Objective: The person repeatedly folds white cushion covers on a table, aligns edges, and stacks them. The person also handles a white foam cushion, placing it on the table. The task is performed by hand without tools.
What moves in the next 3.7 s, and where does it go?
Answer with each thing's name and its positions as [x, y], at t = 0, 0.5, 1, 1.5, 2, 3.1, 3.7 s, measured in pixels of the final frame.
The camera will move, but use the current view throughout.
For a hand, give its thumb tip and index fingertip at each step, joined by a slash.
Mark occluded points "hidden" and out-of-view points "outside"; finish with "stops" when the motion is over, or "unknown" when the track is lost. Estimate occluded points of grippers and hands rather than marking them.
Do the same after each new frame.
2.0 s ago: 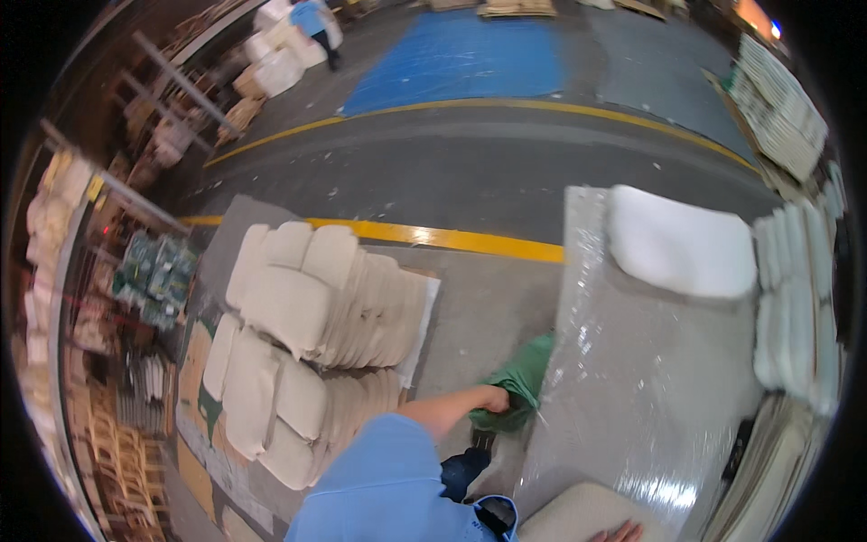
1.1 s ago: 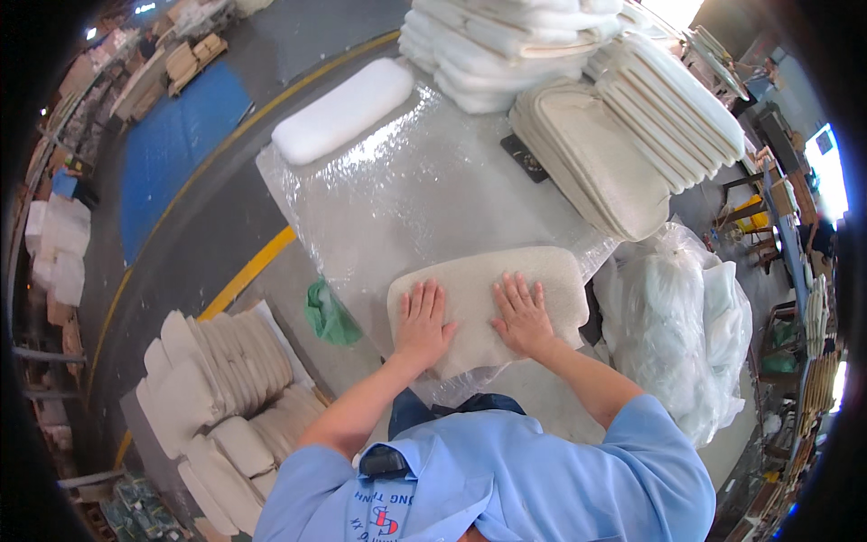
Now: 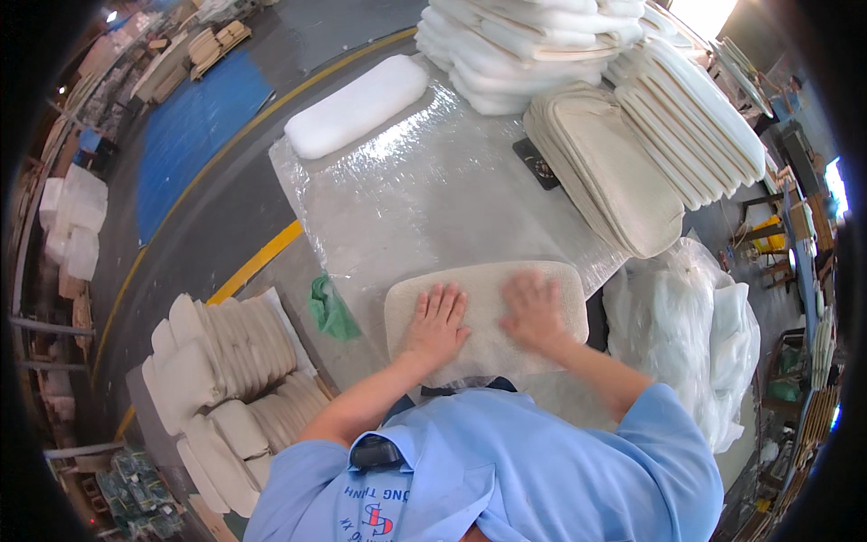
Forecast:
beige fabric-covered cushion: [485, 320] [480, 320] [485, 306] [345, 361] [223, 400] [257, 446] hidden
left hand: [468, 328]/[462, 293] [438, 366]/[437, 342] [406, 320]/[378, 314] [284, 440]/[264, 415] [237, 453]/[203, 440] [241, 497]/[243, 496] [230, 421]/[207, 406]
right hand: [498, 320]/[502, 284] [533, 311]/[524, 292] [546, 280]/[554, 257] [413, 344]/[396, 283] [240, 440]/[241, 412] [282, 461]/[291, 451] [478, 467]/[483, 469]

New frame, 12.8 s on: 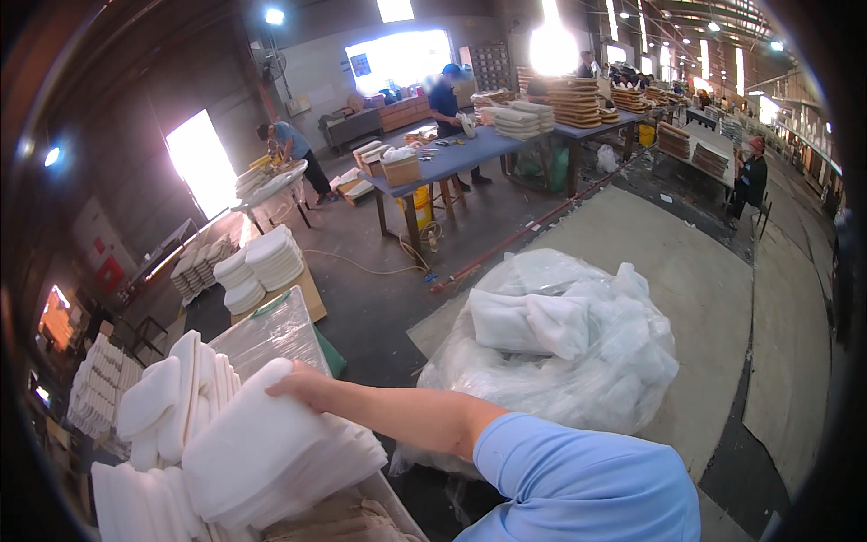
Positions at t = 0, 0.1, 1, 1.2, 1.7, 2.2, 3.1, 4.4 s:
white foam cushion: [247, 436] [237, 440] [473, 510] [514, 539] outside outside outside outside
right hand: [265, 390]/[266, 377] [248, 396]/[252, 373] [586, 470]/[569, 441] [604, 495]/[586, 464] [602, 497]/[581, 489] outside outside outside

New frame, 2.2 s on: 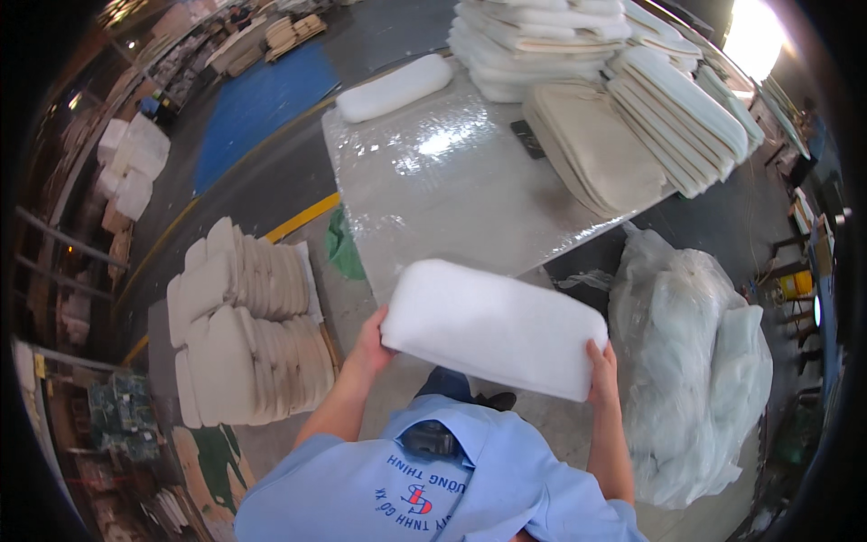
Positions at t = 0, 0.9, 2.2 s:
white foam cushion: [493, 329] [430, 248] [438, 248]
left hand: [384, 302]/[404, 303] [344, 240]/[339, 229] [350, 238]/[359, 236]
right hand: [589, 340]/[589, 327] [470, 245]/[472, 228] [524, 223]/[542, 220]

